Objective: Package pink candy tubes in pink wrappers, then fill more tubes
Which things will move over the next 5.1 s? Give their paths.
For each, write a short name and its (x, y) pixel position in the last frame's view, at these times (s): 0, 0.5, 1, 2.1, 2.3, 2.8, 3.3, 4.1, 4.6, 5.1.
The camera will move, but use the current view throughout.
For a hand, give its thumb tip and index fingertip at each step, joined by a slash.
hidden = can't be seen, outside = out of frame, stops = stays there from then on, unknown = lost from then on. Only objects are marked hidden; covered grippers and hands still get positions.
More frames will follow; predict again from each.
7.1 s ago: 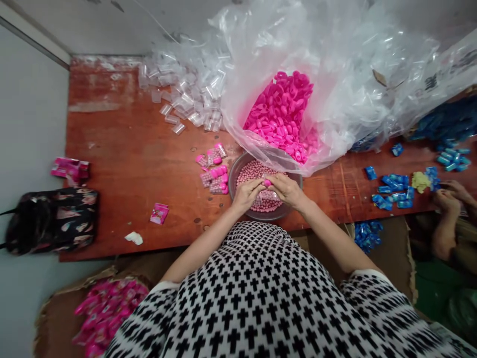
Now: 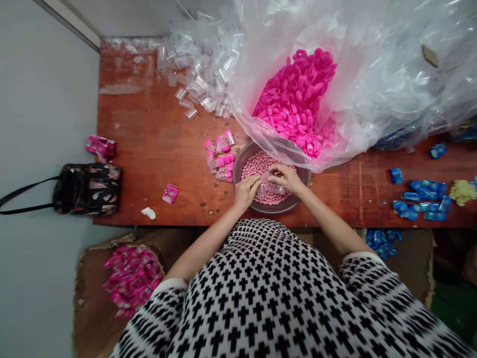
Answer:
clear plastic tube: (264, 178) (241, 178) (236, 178) (262, 169) (262, 168) (267, 172) (265, 178) (261, 180) (260, 178) hidden
pink plastic cap: hidden hidden hidden hidden (316, 146) (310, 146) (268, 173) (265, 174) (262, 170) hidden
left hand: (260, 182)/(263, 178) (245, 178)/(247, 173) (239, 180)/(240, 173) (261, 173)/(264, 167) (262, 171)/(264, 165) (269, 172)/(272, 166) (268, 181)/(272, 179) (260, 179)/(263, 173) (261, 178)/(262, 173) unknown
right hand: (267, 179)/(267, 172) (276, 168)/(272, 166) (253, 176)/(251, 172) (301, 158)/(297, 155) (313, 149)/(314, 146) (307, 150)/(306, 144) (274, 182)/(270, 174) (265, 187)/(259, 168) (256, 188)/(260, 162) (268, 185)/(271, 181)

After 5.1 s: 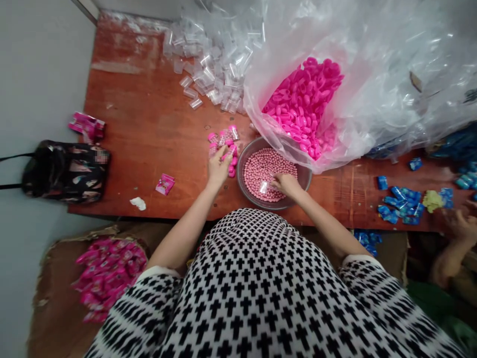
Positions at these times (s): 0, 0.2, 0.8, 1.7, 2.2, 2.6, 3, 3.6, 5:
clear plastic tube: (274, 182) (266, 186) (267, 175) (237, 174) (262, 173) (257, 173) (255, 172) (263, 171) (267, 164)
right hand: (271, 182)/(273, 178) (261, 188)/(268, 182) (267, 181)/(269, 171) (256, 179)/(253, 178) (267, 178)/(267, 168) (272, 170)/(268, 170) (256, 177)/(256, 177) (268, 172)/(263, 166) (322, 150)/(322, 150)

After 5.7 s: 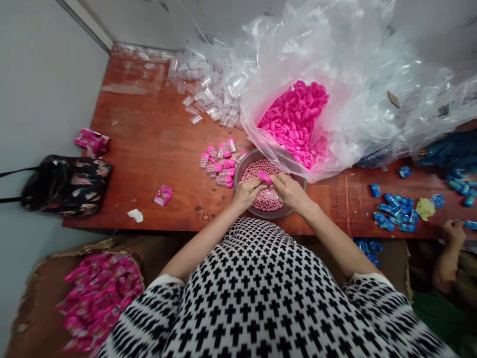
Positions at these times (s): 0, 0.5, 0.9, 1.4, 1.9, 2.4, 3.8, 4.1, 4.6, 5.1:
clear plastic tube: (262, 183) (260, 187) (257, 181) (253, 182) (223, 171) hidden hidden hidden hidden hidden
clear plastic tube: hidden hidden hidden hidden (273, 188) (257, 189) (260, 184) (258, 183) (259, 177) (263, 180)
pink plastic cap: (265, 178) (261, 176) (258, 174) (253, 175) (229, 163) hidden hidden hidden hidden hidden
pink plastic cap: hidden hidden hidden hidden hidden hidden hidden hidden (308, 153) (281, 162)
left hand: (268, 186)/(268, 188) (268, 194)/(266, 197) (260, 183)/(260, 181) (257, 183)/(257, 187) (233, 173)/(231, 165) (256, 190)/(258, 184) (261, 189)/(262, 182) (261, 186)/(263, 182) (261, 177)/(262, 173) (269, 182)/(270, 175)
right hand: (273, 186)/(265, 179) (268, 194)/(255, 180) (255, 195)/(261, 166) (252, 191)/(252, 169) (273, 188)/(274, 182) (272, 187)/(267, 183) (264, 190)/(259, 182) (278, 179)/(274, 171) (307, 155)/(307, 152) (286, 171)/(282, 164)

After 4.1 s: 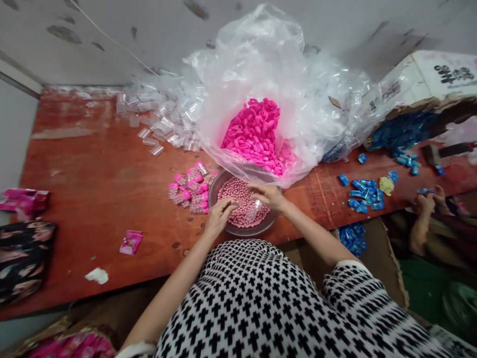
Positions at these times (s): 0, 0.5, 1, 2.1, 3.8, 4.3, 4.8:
clear plastic tube: (233, 204) (233, 198) (237, 200) (232, 207) (225, 203) (227, 206) (191, 195)
pink plastic cap: hidden (278, 161) (250, 179) (234, 201) hidden hidden (194, 186)
left hand: (236, 206)/(238, 201) (234, 197)/(236, 192) (243, 201)/(243, 193) (234, 208)/(237, 204) (230, 201)/(232, 199) (229, 208)/(231, 203) (198, 195)/(192, 188)
right hand: (252, 195)/(247, 188) (277, 163)/(276, 160) (256, 187)/(251, 181) (238, 215)/(227, 196) (228, 209)/(219, 189) (226, 209)/(227, 202) (257, 196)/(262, 190)

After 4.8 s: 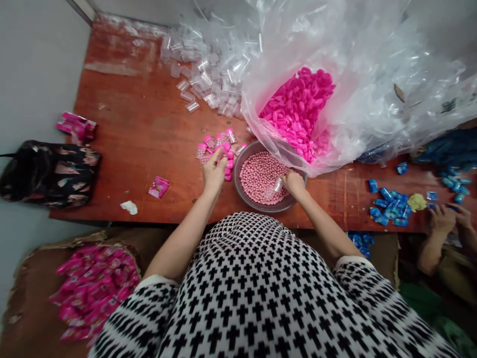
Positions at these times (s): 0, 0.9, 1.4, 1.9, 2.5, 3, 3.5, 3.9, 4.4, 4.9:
clear plastic tube: (279, 184) (269, 178) (265, 181) (258, 186) (264, 187) (253, 190) (250, 176) (260, 176) (265, 174) (268, 175)
left hand: (228, 159)/(223, 150) (270, 183)/(269, 186) (273, 184)/(271, 192) (265, 189)/(266, 195) (267, 196)/(268, 198) (259, 195)/(261, 189) (251, 182)/(250, 173) (259, 179)/(259, 173) (264, 178)/(264, 173) (265, 178)/(268, 174)
right hand: (280, 176)/(285, 173) (272, 170)/(273, 168) (265, 169)/(258, 176) unknown

